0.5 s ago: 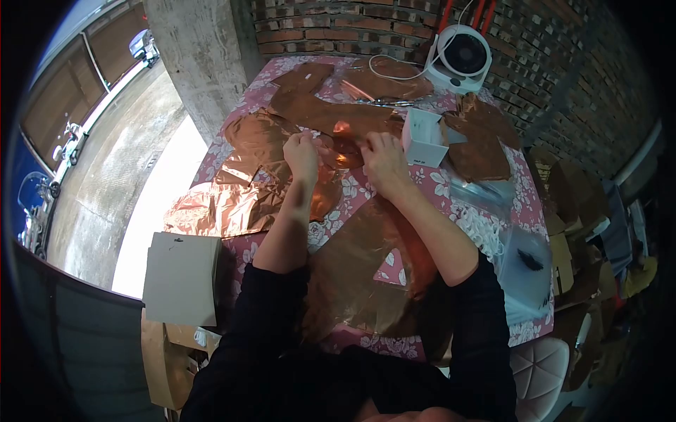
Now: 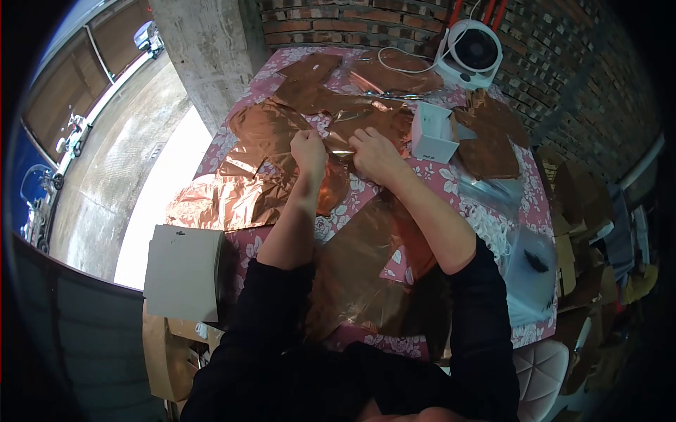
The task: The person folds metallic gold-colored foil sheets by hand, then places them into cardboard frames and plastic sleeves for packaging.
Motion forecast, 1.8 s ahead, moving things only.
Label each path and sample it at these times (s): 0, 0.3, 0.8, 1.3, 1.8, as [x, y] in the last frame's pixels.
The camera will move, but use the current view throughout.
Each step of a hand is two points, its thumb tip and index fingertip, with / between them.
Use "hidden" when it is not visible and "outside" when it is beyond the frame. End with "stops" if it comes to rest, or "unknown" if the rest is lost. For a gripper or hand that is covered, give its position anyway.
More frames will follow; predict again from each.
copper-gold foil sheet: [344, 129] [348, 128] [353, 134] [385, 215] [414, 240]
left hand: [313, 131]/[318, 133] [316, 129]/[319, 133] [309, 115]/[329, 125] [391, 150]/[397, 144] [409, 164]/[419, 147]
right hand: [361, 163]/[365, 161] [366, 147]/[368, 142] [373, 192]/[367, 176] [380, 344]/[371, 327] [462, 257]/[494, 223]

